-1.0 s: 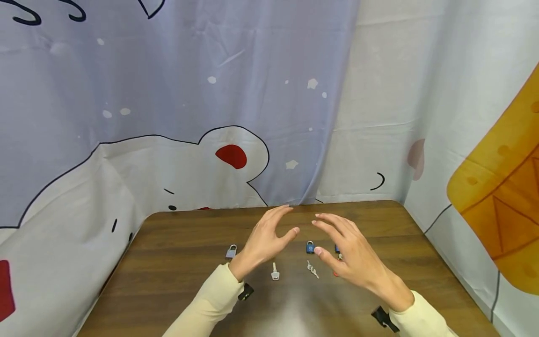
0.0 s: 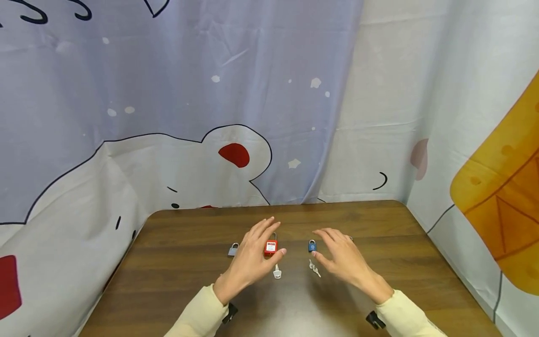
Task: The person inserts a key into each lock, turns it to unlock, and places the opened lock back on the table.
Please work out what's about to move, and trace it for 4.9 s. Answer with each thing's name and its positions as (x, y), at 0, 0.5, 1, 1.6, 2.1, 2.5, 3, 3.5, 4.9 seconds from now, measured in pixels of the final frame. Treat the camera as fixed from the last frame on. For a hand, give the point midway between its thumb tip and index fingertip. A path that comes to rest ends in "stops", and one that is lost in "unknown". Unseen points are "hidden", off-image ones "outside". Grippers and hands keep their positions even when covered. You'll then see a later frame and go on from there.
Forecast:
small bunch of silver keys: (314, 268) (314, 268) (312, 266) (310, 263) (310, 263) (309, 264) (312, 258) (312, 245) (290, 241)
left hand: (280, 234) (277, 241) (277, 247) (277, 252) (277, 253) (277, 255) (276, 254) (274, 248) (278, 241)
right hand: (309, 240) (306, 251) (309, 263) (309, 265) (308, 264) (308, 265) (309, 257) (309, 247) (292, 243)

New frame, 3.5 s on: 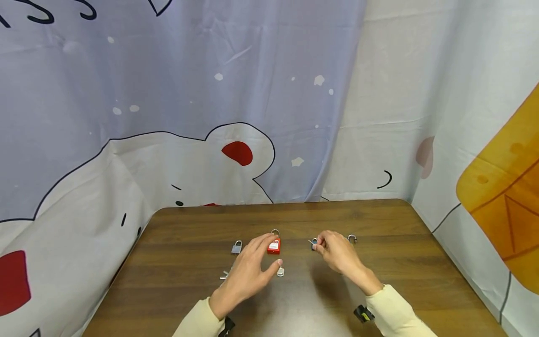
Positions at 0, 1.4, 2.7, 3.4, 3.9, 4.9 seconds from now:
small bunch of silver keys: (314, 244) (293, 241) (290, 252) (291, 253) (294, 261) (302, 249)
right hand: (312, 245) (294, 242) (289, 245) (287, 252) (289, 259) (298, 249)

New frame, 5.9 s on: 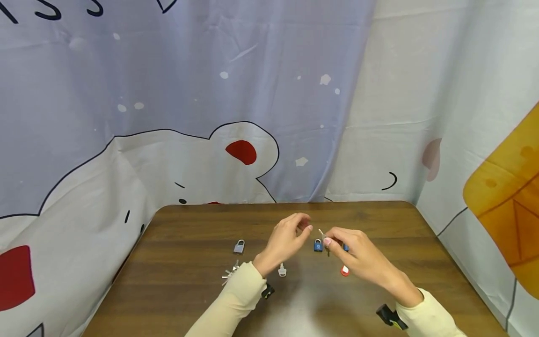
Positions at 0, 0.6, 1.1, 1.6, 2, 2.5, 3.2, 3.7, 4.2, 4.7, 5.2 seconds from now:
small blue padlock: (318, 246) (318, 246) (318, 246) (318, 246) (320, 243) (321, 244) hidden hidden (305, 220) (296, 214) (289, 210)
small bunch of silver keys: (325, 242) (321, 238) (324, 238) (325, 240) (326, 241) (325, 241) (319, 238) (315, 237) (316, 234) (313, 228) (312, 228)
left hand: (308, 222) (315, 225) (316, 231) (314, 242) (314, 244) (314, 245) (313, 244) (319, 233) (312, 228) (302, 224) (296, 222)
right hand: (321, 242) (316, 239) (319, 239) (321, 241) (321, 241) (322, 242) (314, 240) (312, 238) (311, 234) stops

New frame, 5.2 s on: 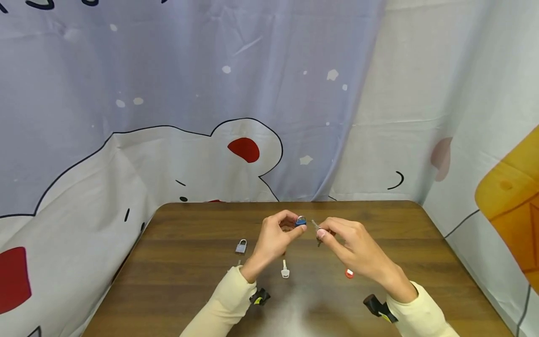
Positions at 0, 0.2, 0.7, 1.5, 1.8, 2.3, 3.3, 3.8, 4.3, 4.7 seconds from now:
small blue padlock: (301, 222) (300, 222) (293, 220) (287, 224) (286, 225) (287, 229) (292, 233) (299, 238) stops
small bunch of silver keys: (318, 232) (317, 235) (312, 238) (300, 244) (296, 246) (296, 246) (297, 247) (297, 250) stops
left hand: (301, 224) (299, 223) (292, 220) (282, 220) (281, 221) (281, 223) (283, 227) (287, 230) stops
right hand: (314, 235) (313, 236) (309, 240) (297, 245) stops

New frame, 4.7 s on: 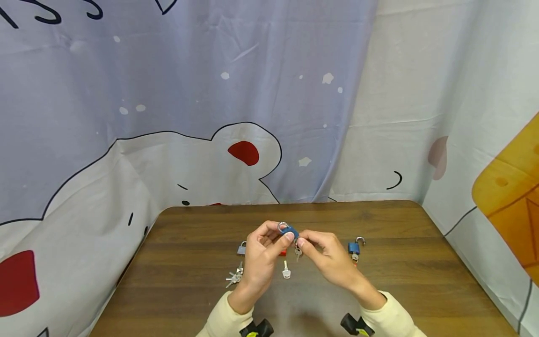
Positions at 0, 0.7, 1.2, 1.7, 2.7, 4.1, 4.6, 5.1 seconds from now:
small blue padlock: (290, 232) (289, 233) (288, 233) (288, 234) (287, 237) (291, 251) stops
left hand: (287, 232) (288, 233) (287, 234) (287, 234) (286, 237) (291, 251) stops

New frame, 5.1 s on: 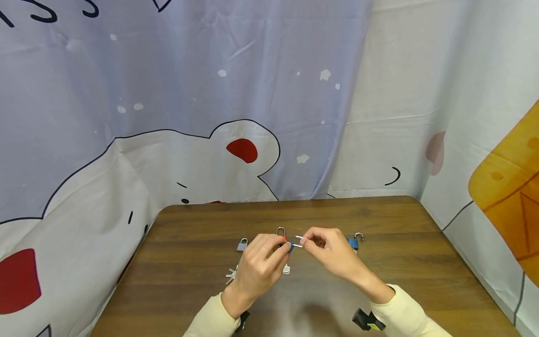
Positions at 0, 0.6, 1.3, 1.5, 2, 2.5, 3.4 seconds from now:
small blue padlock: (291, 246) (292, 247) (295, 242) (298, 241) (308, 244) (311, 243) (314, 243)
small bunch of silver keys: hidden hidden (293, 261) (296, 261) (308, 261) (310, 256) (313, 256)
left hand: (287, 245) (287, 245) (296, 242) (298, 241) (308, 243) (310, 243) (313, 243)
right hand: (299, 243) (304, 240) (319, 231) (320, 234) (314, 242) (312, 250) (315, 253)

